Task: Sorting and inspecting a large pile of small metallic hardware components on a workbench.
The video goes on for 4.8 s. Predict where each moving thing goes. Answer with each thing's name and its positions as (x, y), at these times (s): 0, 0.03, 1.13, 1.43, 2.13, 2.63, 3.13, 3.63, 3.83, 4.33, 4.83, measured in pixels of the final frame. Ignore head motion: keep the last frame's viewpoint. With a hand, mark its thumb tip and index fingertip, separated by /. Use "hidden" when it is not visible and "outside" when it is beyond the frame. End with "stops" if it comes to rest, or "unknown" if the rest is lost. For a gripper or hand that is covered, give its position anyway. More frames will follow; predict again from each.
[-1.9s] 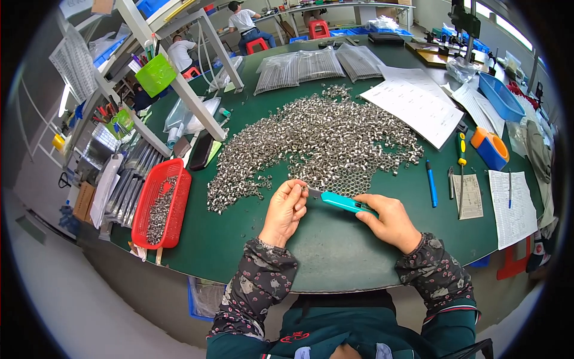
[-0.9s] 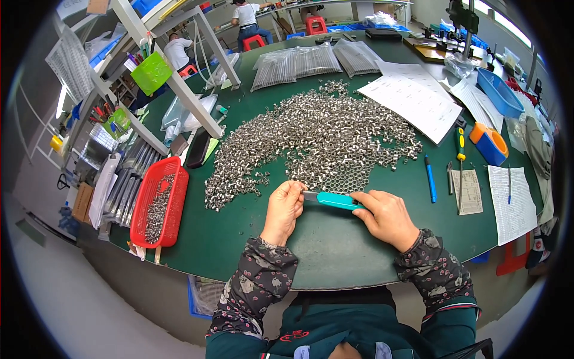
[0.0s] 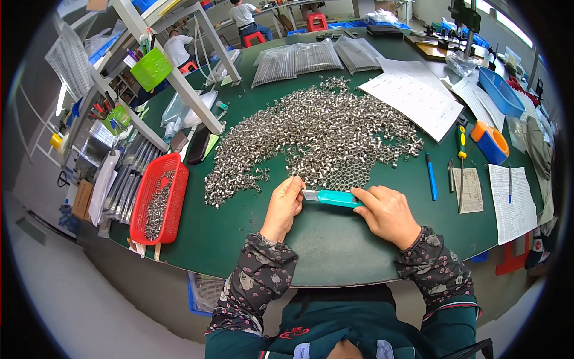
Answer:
teal utility knife: (338, 198) (338, 199) (344, 194) (342, 193) (339, 195) (343, 192) (341, 194) (340, 198) (340, 197) (340, 195) (348, 185)
left hand: (295, 176)/(303, 188) (295, 175)/(303, 188) (295, 179)/(303, 184) (297, 179)/(300, 176) (298, 183)/(303, 181) (295, 180)/(303, 179) (296, 179)/(305, 178) (300, 181)/(305, 181) stops
right hand: (358, 211)/(356, 195) (358, 211)/(356, 195) (364, 208)/(363, 190) (359, 207)/(357, 192) (359, 207)/(357, 191) (362, 205)/(362, 187) (359, 206)/(358, 192) (358, 209)/(354, 199) (359, 210)/(358, 195) (358, 209)/(358, 194) (365, 201)/(366, 185)

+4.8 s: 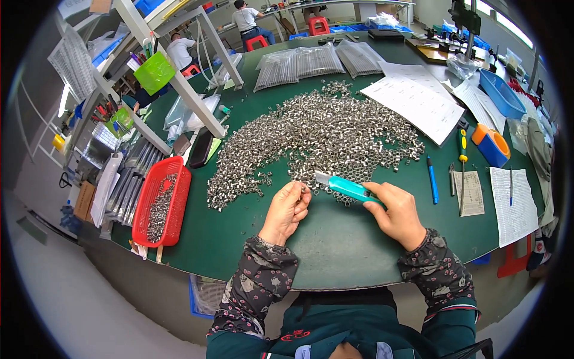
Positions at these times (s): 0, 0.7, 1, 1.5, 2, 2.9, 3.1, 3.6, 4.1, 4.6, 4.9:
teal utility knife: (349, 188) (342, 199) (342, 202) (343, 199) (342, 201) (343, 198) (342, 198) (340, 201) (350, 184) (347, 186) (345, 191)
left hand: (297, 183)/(305, 189) (301, 185)/(305, 182) (304, 187)/(307, 184) (298, 185)/(302, 183) (303, 188)/(307, 186) (297, 184)/(303, 183) (295, 183)/(302, 186) (299, 183)/(305, 192) (302, 186)/(302, 188) (311, 192)/(309, 191) (296, 184)/(298, 179)
right hand: (366, 205)/(367, 189) (360, 212)/(358, 197) (359, 213)/(357, 202) (360, 214)/(361, 199) (360, 216)/(360, 198) (360, 211)/(359, 196) (359, 212)/(359, 197) (358, 216)/(357, 201) (367, 201)/(369, 183) (365, 203)/(367, 186) (363, 208)/(364, 191)

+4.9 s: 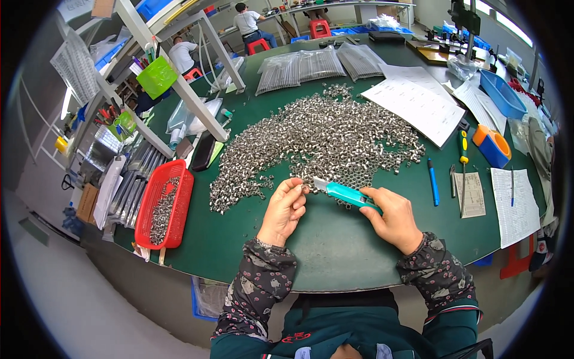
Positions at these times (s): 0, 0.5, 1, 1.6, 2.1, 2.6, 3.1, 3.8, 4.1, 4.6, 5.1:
teal utility knife: (346, 194) (343, 198) (343, 199) (341, 204) (344, 197) (343, 199) (342, 201) (345, 204) (350, 192) (342, 205) (350, 189)
left hand: (297, 187)/(300, 182) (294, 184)/(303, 186) (301, 188)/(305, 183) (301, 189)/(307, 188) (299, 186)/(304, 181) (301, 188)/(305, 183) (301, 188)/(305, 183) (308, 194)/(311, 189) (302, 190)/(305, 184) (304, 191)/(308, 186) (299, 189)/(303, 184)
right hand: (364, 210)/(365, 194) (360, 213)/(361, 197) (361, 212)/(360, 198) (358, 216)/(356, 204) (361, 212)/(361, 196) unknown

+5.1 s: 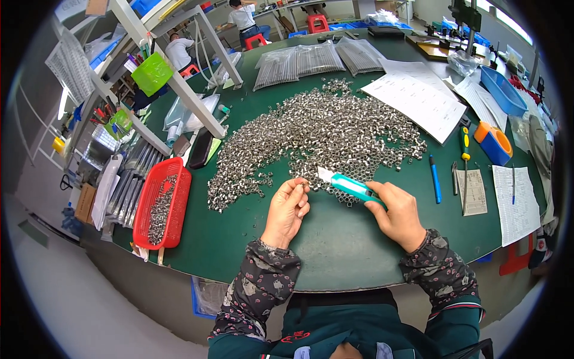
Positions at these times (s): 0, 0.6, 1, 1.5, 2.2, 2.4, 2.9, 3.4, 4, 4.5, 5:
teal utility knife: (352, 187) (344, 198) (344, 202) (356, 180) (356, 172) (356, 180) (346, 197) (345, 201) (350, 186) (348, 193) (345, 200)
small metal ring: hidden hidden hidden hidden hidden (312, 194) (308, 182) (309, 185) stops
left hand: (299, 186)/(303, 181) (303, 188)/(305, 179) (306, 189)/(307, 182) (301, 188)/(305, 184) (344, 205)/(341, 202) (323, 192)/(322, 190) (304, 185)/(305, 179) (305, 185)/(307, 179) (303, 185)/(307, 181) (305, 185)/(306, 180) (308, 186)/(311, 180)
right hand: (369, 204)/(371, 187) (361, 212)/(360, 199) (362, 214)/(359, 202) (373, 196)/(374, 180) (372, 191)/(374, 174) (371, 196)/(372, 180) (362, 210)/(361, 197) (361, 213)/(359, 201) (368, 205)/(369, 186) (365, 208)/(365, 192) (363, 212)/(362, 200)

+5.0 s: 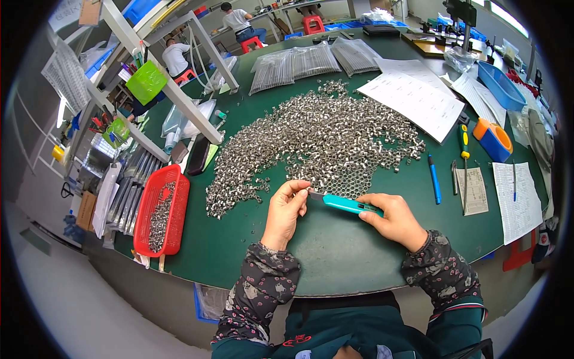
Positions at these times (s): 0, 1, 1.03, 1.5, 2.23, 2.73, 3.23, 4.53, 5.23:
teal utility knife: (343, 204) (346, 198) (345, 199) (342, 204) (352, 180) (349, 187) (342, 203) (342, 206) (346, 195)
small metal ring: hidden hidden hidden hidden hidden (317, 195) (303, 188) (305, 195) (302, 186)
left hand: (306, 190)/(308, 184) (298, 187)/(305, 183) (298, 187)/(305, 183) (300, 188)/(307, 187) (335, 205)/(333, 203) (317, 196)/(316, 196) (296, 186)/(303, 185) (300, 187)/(304, 197) (296, 186)/(304, 184)
right hand: (361, 216)/(360, 203) (363, 212)/(362, 196) (363, 213)/(361, 196) (360, 216)/(357, 202) (368, 199)/(370, 181) (367, 203)/(368, 186) (360, 216)/(357, 201) (361, 217)/(358, 203) (364, 210)/(364, 193)

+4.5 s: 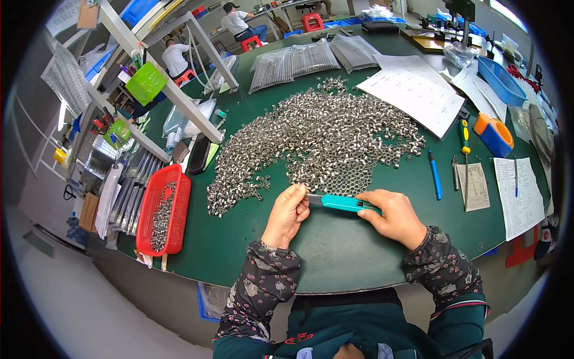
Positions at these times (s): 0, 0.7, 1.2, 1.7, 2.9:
left hand: (300, 184)/(305, 194) (296, 183)/(305, 181) (298, 184)/(305, 184) (302, 183)/(306, 194) (295, 183)/(300, 196)

